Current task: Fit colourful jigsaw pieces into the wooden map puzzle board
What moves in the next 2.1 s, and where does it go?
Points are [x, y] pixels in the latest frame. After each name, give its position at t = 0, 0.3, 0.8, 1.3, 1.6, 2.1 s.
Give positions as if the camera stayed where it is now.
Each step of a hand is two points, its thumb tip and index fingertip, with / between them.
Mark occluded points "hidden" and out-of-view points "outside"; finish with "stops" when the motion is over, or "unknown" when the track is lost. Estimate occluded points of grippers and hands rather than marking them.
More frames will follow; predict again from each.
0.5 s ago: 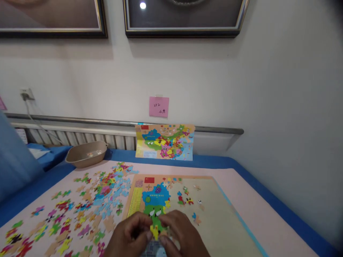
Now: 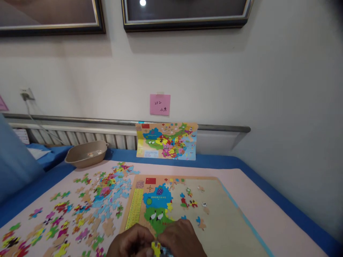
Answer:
yellow jigsaw piece: [156, 248] [156, 250] [156, 245] [157, 252] [158, 253] [177, 218]
right hand: [159, 250]/[156, 241] outside/[156, 240] [160, 251]/[158, 242] [163, 256]/[161, 249] outside/[162, 251] [184, 220]/[181, 218]

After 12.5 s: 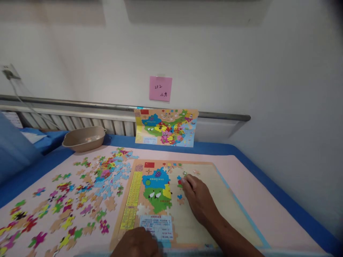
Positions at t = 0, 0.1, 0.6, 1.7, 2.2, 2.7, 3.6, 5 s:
left hand: [158, 251]/outside [157, 253]/outside [164, 256]/outside unknown
right hand: [182, 178]/[188, 190] [182, 177]/[189, 191] [180, 183]/[180, 189] unknown

